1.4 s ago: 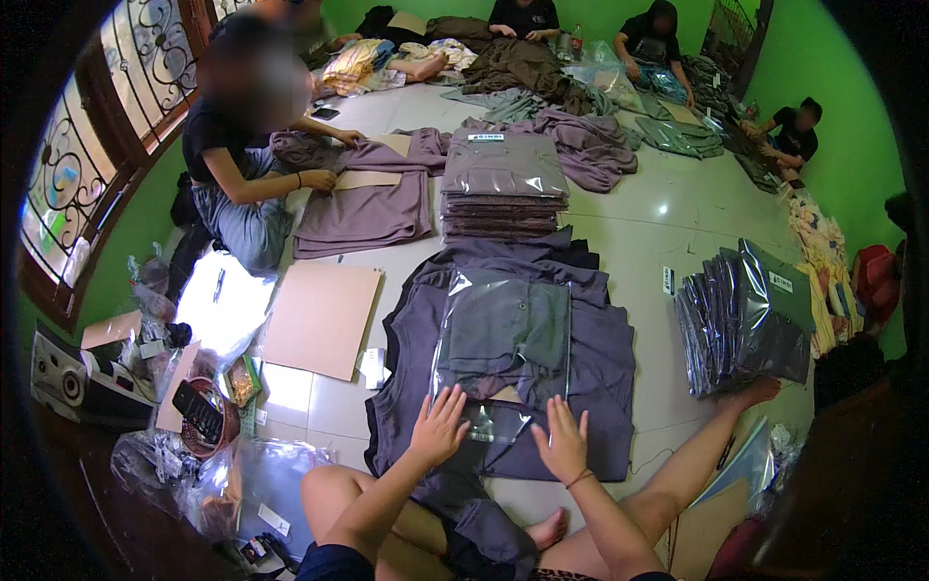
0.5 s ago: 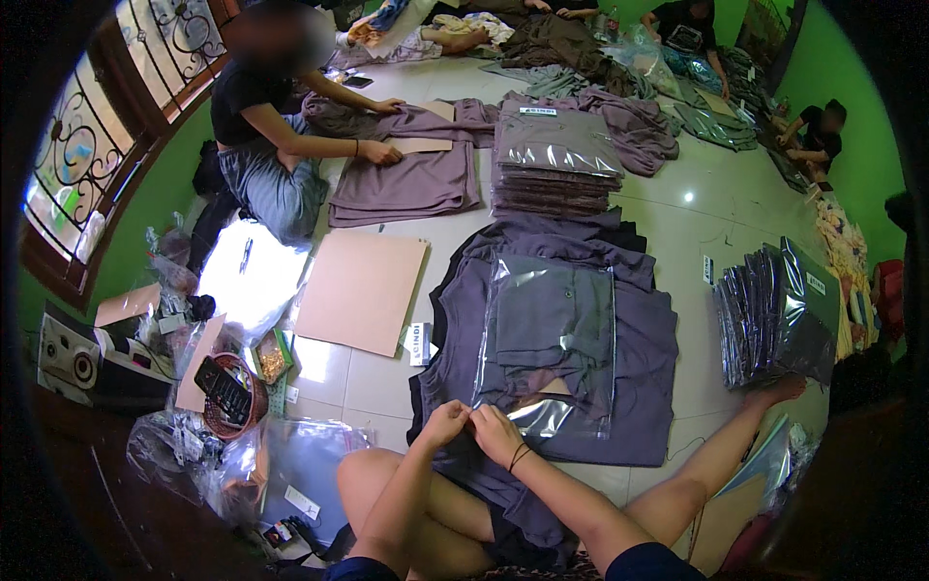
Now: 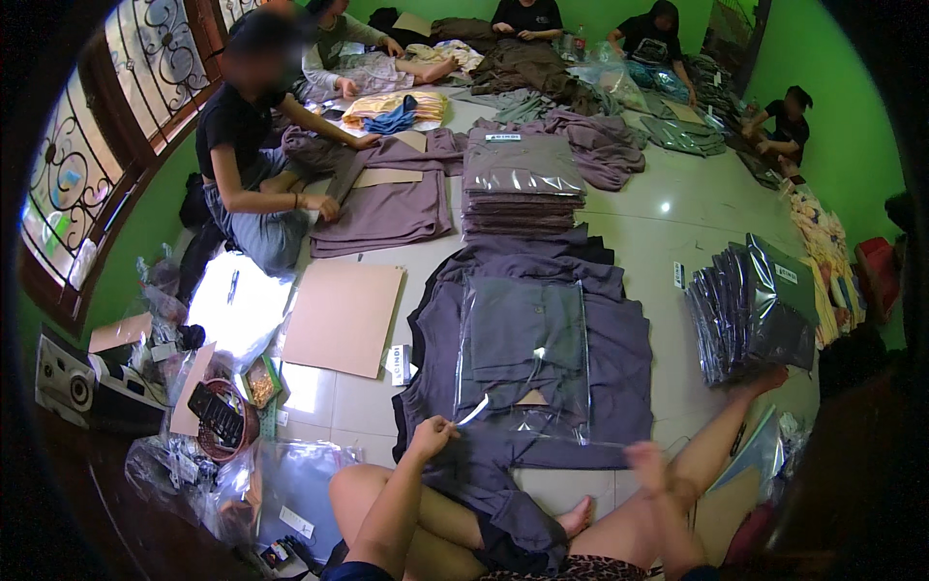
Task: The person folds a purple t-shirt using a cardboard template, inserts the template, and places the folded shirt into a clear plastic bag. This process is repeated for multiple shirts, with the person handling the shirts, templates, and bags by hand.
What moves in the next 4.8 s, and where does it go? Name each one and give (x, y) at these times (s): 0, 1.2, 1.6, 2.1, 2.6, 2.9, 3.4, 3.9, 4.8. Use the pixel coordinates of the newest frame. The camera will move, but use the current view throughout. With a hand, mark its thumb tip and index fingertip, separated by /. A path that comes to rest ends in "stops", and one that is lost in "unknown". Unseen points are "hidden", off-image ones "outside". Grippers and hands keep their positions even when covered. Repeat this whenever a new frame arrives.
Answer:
folded dark shirt in clear plastic bag: (523, 349) (527, 336) (524, 340) (531, 412) (540, 408) (534, 401) (530, 406) (540, 450) (795, 306)
left hand: (451, 425)/(450, 428) (455, 385)/(446, 384) (447, 374)/(442, 382) (443, 412)/(435, 434) (526, 403)/(522, 380) (532, 415)/(535, 388) (519, 411)/(526, 390) (464, 453)/(460, 443) (449, 445)/(444, 439)
right hand: (634, 449)/(629, 448) (584, 383)/(589, 386) (593, 368)/(595, 369) (597, 422)/(593, 433) (559, 409)/(567, 391) (533, 417)/(541, 393) (534, 418)/(544, 393) (571, 467)/(566, 459) (773, 331)/(772, 341)

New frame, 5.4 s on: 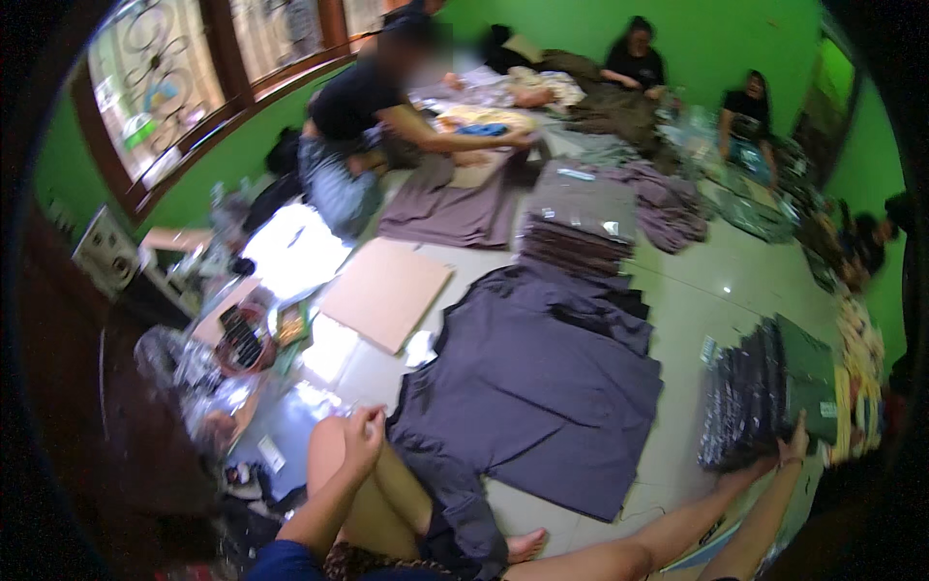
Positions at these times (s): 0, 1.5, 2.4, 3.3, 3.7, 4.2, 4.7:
left hand: (380, 417)/(380, 408) (241, 341)/(220, 324) (426, 404)/(415, 398) (403, 396)/(396, 379) (395, 412)/(399, 408) (449, 367)/(451, 356) (483, 306)/(478, 307)
right hand: (805, 410)/(798, 415) (620, 486)/(641, 478) (611, 499)/(629, 498) (646, 482)/(646, 483) (620, 495)/(628, 496) (632, 442)/(635, 438) (640, 390)/(645, 387)

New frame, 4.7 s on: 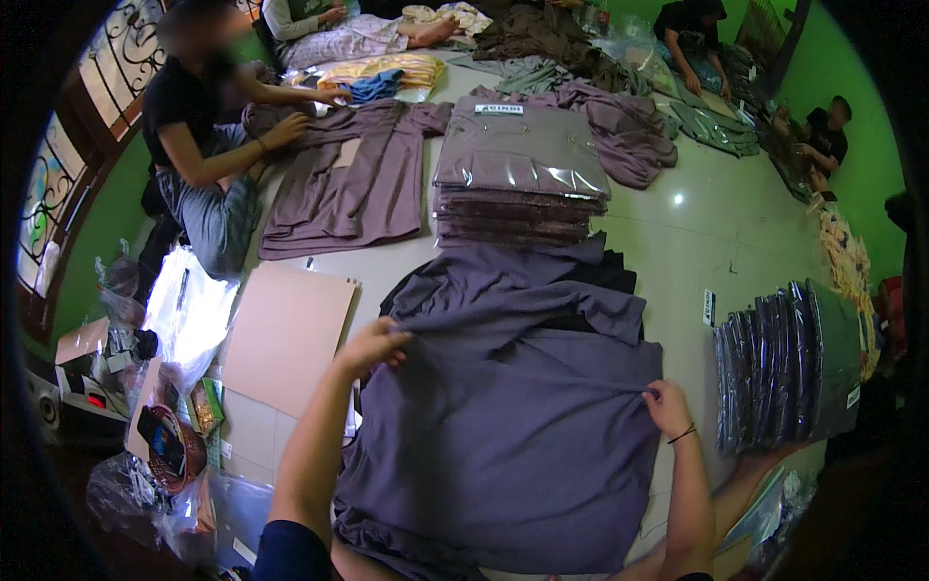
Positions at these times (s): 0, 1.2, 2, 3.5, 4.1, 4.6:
purple long-sleeved shirt: (501, 443) (511, 413) (519, 424) (576, 418) (608, 434) (581, 426)
brown cardboard template: outside outside (701, 577) (457, 425) (493, 427) (459, 416)
left hand: (408, 337)/(402, 337) (453, 530)/(452, 502) (444, 542)/(446, 516) (355, 401)/(346, 390) (374, 345)/(368, 333) (405, 399)/(388, 375)
right hand: (642, 396)/(646, 387) (605, 522)/(609, 503) outside (515, 476)/(548, 454) (553, 465)/(560, 448) (514, 449)/(518, 432)

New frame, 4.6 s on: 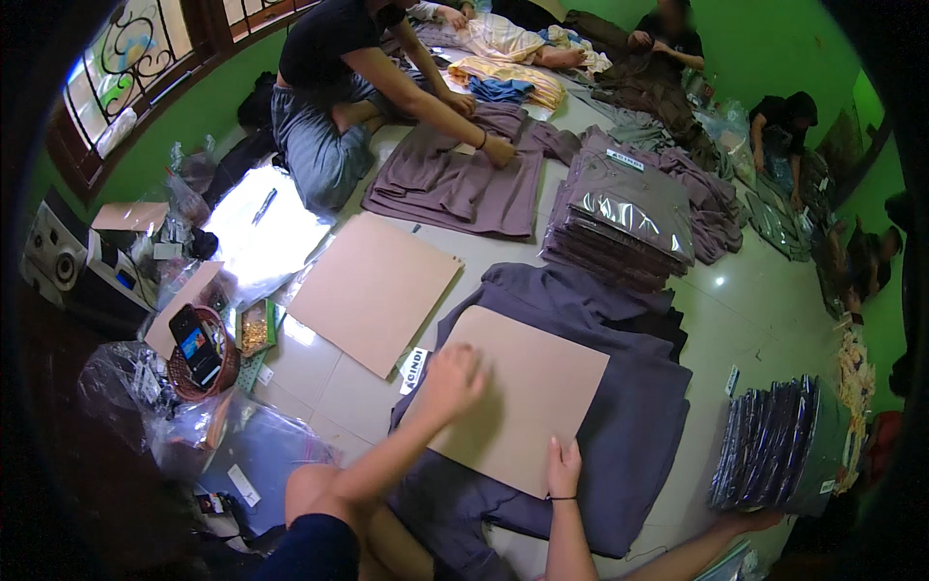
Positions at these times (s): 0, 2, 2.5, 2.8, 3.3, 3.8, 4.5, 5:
purple long-sleeved shirt: (617, 436) (567, 445) (587, 433) (589, 432) (594, 452) (590, 454) (545, 425) (583, 458)
brown cardboard template: (509, 402) (509, 423) stops
left hand: (481, 370)/(472, 344) (447, 404)/(452, 402) (427, 432)/(438, 407) (415, 421)/(417, 403) (410, 448)/(404, 432) (447, 442)/(442, 417) (447, 426)/(450, 412) (447, 453)/(458, 444)
right hand: (556, 442)/(561, 428) (633, 474)/(604, 470) (624, 505)/(623, 496) (641, 466)/(637, 480) (642, 516)/(657, 515) (634, 460)/(661, 456) (636, 375)/(621, 387) (667, 492)/(666, 471)

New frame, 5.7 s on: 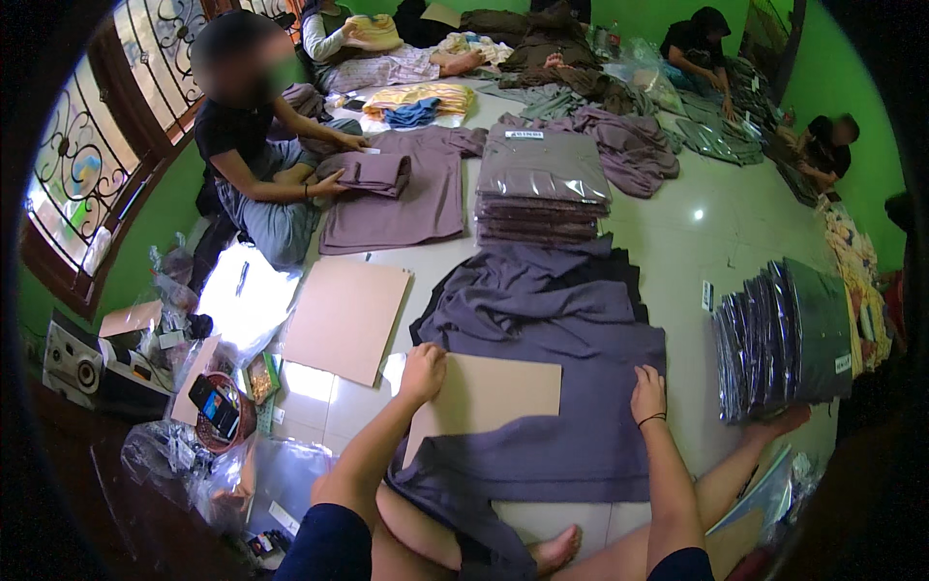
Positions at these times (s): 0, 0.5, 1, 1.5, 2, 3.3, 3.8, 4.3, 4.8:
purple long-sleeved shirt: (559, 418) (565, 432) (571, 425) (536, 395) (520, 381) (530, 398) (521, 408) (527, 402) (544, 391)
left hand: (447, 365)/(442, 355) (441, 344)/(432, 342) (451, 324)/(449, 322) (435, 413)/(440, 389) (456, 406)/(454, 389) (506, 424)/(489, 387) (455, 401)/(484, 412) (452, 426)/(448, 429) (531, 401)/(537, 371)
right hand: (639, 383)/(636, 372) (508, 386)/(490, 370) (590, 366)/(582, 346) (645, 421)/(644, 402) (572, 345)/(574, 341) (549, 533)/(538, 525) (526, 356)/(507, 369) (502, 431)/(515, 437) (633, 399)/(629, 382)

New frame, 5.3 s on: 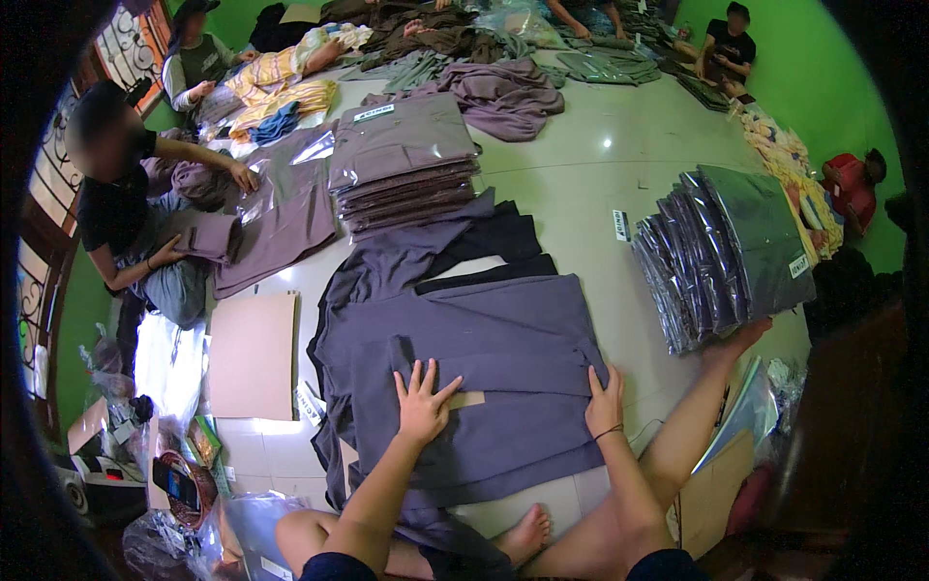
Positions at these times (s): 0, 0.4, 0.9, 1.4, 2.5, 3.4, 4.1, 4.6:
purple long-sleeved shirt: (472, 385) (477, 377) (486, 421) (418, 447) (420, 488) (403, 543) (365, 470) (384, 412)
left hand: (447, 398)/(456, 377) (523, 384)/(521, 368) (564, 377)/(572, 366) (391, 518)/(403, 517) (424, 503)/(423, 497) (372, 557)/(356, 543) (321, 455)/(321, 454) (354, 419)/(326, 401)
right hand: (601, 393)/(597, 363) (590, 454)/(622, 423) (578, 468)/(594, 458) (455, 482)/(460, 451) (423, 516)/(394, 498) (473, 553)/(440, 531) (361, 466)/(386, 450) (369, 406)/(370, 400)

